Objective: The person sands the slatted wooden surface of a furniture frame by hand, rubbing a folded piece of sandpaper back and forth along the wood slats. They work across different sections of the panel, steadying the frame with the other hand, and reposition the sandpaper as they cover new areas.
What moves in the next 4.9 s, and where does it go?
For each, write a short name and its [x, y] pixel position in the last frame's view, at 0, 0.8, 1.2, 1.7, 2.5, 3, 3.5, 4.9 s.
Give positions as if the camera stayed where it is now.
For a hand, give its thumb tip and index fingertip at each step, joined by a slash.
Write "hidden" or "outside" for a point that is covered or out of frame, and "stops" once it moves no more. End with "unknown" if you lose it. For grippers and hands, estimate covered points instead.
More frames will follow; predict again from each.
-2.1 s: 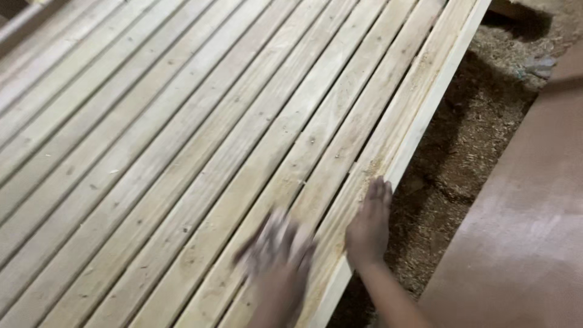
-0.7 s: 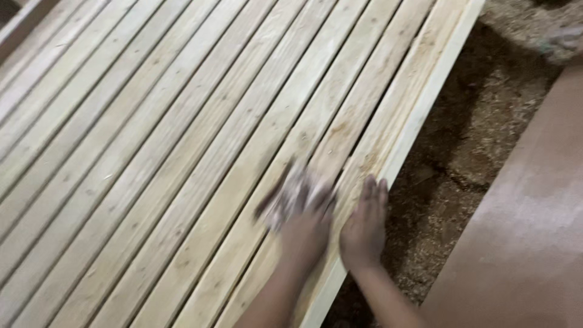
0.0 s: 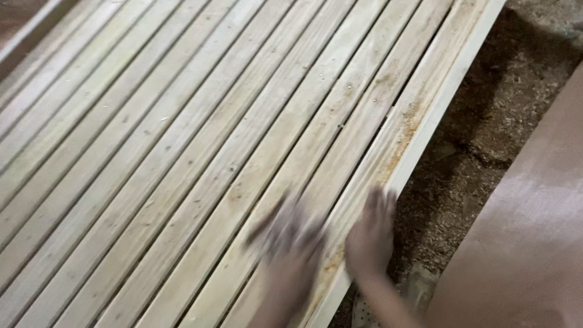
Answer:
folded printed sandpaper: [284, 230] outside outside [310, 193] [304, 145] [313, 137] [324, 120] [304, 150]
left hand: [329, 249]/[335, 225] outside/[263, 314] outside/[260, 322] [342, 212]/[346, 194] [350, 162]/[348, 143] [344, 151]/[345, 138] [358, 127]/[357, 117] [341, 161]/[341, 150]
right hand: [361, 220]/[375, 186] [343, 255]/[352, 223] [339, 252]/[350, 221] [376, 168]/[398, 144] [372, 209]/[381, 173] [371, 207]/[380, 172] [369, 204]/[380, 171] [388, 159]/[397, 136]

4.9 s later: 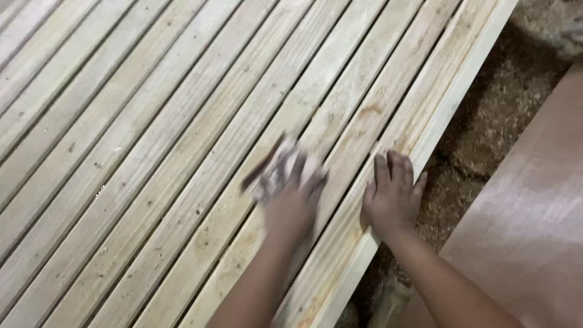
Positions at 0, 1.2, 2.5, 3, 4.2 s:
folded printed sandpaper: [282, 173] [283, 167] outside outside [211, 292]
left hand: [322, 187]/[323, 173] [314, 192]/[317, 175] outside outside [243, 308]/[252, 292]
right hand: [371, 182]/[381, 157] [363, 185]/[381, 156] [298, 275]/[315, 247] [296, 277]/[315, 248] [294, 281]/[310, 253]

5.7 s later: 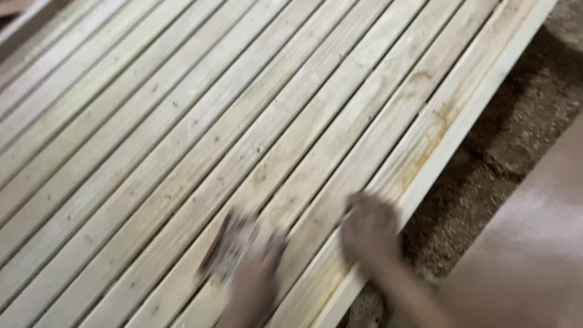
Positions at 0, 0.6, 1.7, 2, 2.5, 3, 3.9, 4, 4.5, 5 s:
folded printed sandpaper: [241, 250] [316, 162] [330, 139] [260, 208] [284, 148] [297, 137] [318, 114] [310, 124] [277, 162] [308, 120]
left hand: [269, 267]/[285, 236] [343, 178]/[356, 154] [357, 162]/[367, 134] [289, 213]/[296, 187] [319, 155]/[324, 146] [328, 146]/[340, 129] [348, 118]/[358, 103] [337, 131]/[348, 117] [308, 170]/[320, 152] [336, 132]/[345, 123]
right hand: [345, 216]/[353, 195] [371, 172]/[386, 141] [372, 175]/[383, 145] [372, 177]/[387, 143] [371, 179]/[386, 148] stops

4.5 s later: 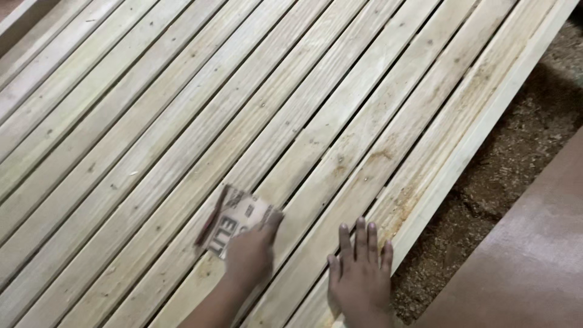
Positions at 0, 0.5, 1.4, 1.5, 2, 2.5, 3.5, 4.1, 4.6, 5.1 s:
folded printed sandpaper: [237, 226] [269, 180] [197, 268] [180, 292] [197, 292] [249, 224] [277, 180] [231, 234] outside outside
left hand: [270, 232]/[283, 212] [299, 194]/[309, 182] [235, 283]/[242, 268] [219, 305]/[224, 291] [234, 292]/[239, 274] [287, 224]/[290, 220] [303, 198]/[310, 181] [261, 251]/[267, 229] outside/[197, 317] outside
right hand: [332, 254]/[347, 221] [333, 254]/[346, 222] [320, 249]/[346, 221] [297, 249]/[335, 228] [299, 253]/[335, 232] [303, 256]/[338, 236] [304, 259]/[339, 236] [311, 241]/[345, 221] [261, 304]/[294, 281] [264, 304]/[296, 279]

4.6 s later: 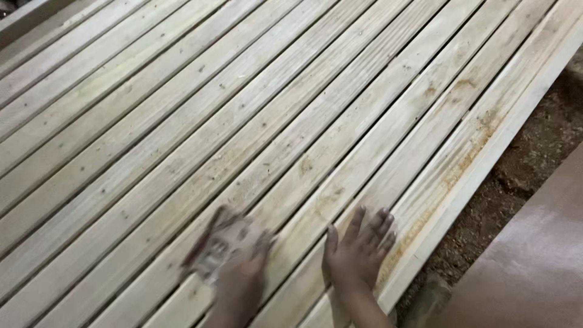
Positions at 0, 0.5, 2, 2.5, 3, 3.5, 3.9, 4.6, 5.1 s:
folded printed sandpaper: [228, 248] [215, 261] outside [265, 211] [265, 211] [256, 221] [194, 291] [270, 205] [310, 156]
left hand: [257, 261]/[266, 237] [246, 276]/[259, 250] outside/[205, 316] [299, 225]/[307, 211] [295, 230]/[303, 215] [292, 231]/[300, 216] [230, 304]/[243, 282] [297, 225]/[308, 201] [340, 173]/[348, 160]
right hand: [332, 227]/[366, 206] [336, 225]/[368, 204] [340, 224]/[369, 203] [341, 226]/[369, 204] [341, 225]/[370, 205] [339, 228]/[369, 207] [339, 228]/[369, 206] [338, 226]/[367, 202] [396, 137]/[423, 119]

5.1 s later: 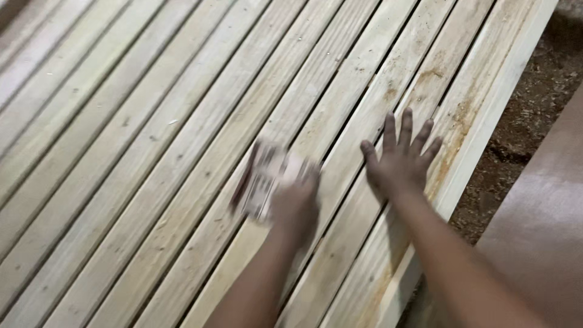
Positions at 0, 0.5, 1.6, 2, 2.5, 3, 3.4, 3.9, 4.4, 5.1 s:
folded printed sandpaper: [273, 182] [279, 184] [269, 137] [297, 90] [303, 86] [301, 86] [284, 115] [259, 154] [286, 107] [251, 153]
left hand: [309, 194]/[316, 178] [315, 187]/[321, 169] [296, 150]/[304, 133] [331, 98]/[335, 92] [335, 90]/[340, 85] [333, 96]/[336, 96] [317, 125]/[322, 109] [292, 164]/[297, 147] [320, 113]/[323, 112] [285, 164]/[291, 153]
right hand: [364, 142]/[392, 113] [361, 158]/[386, 127] [359, 166]/[383, 135] [362, 166]/[386, 136] [360, 168]/[385, 136] [360, 167]/[386, 136] [361, 167]/[386, 135] [361, 166]/[385, 135] [366, 158]/[391, 128] [347, 188]/[370, 155]

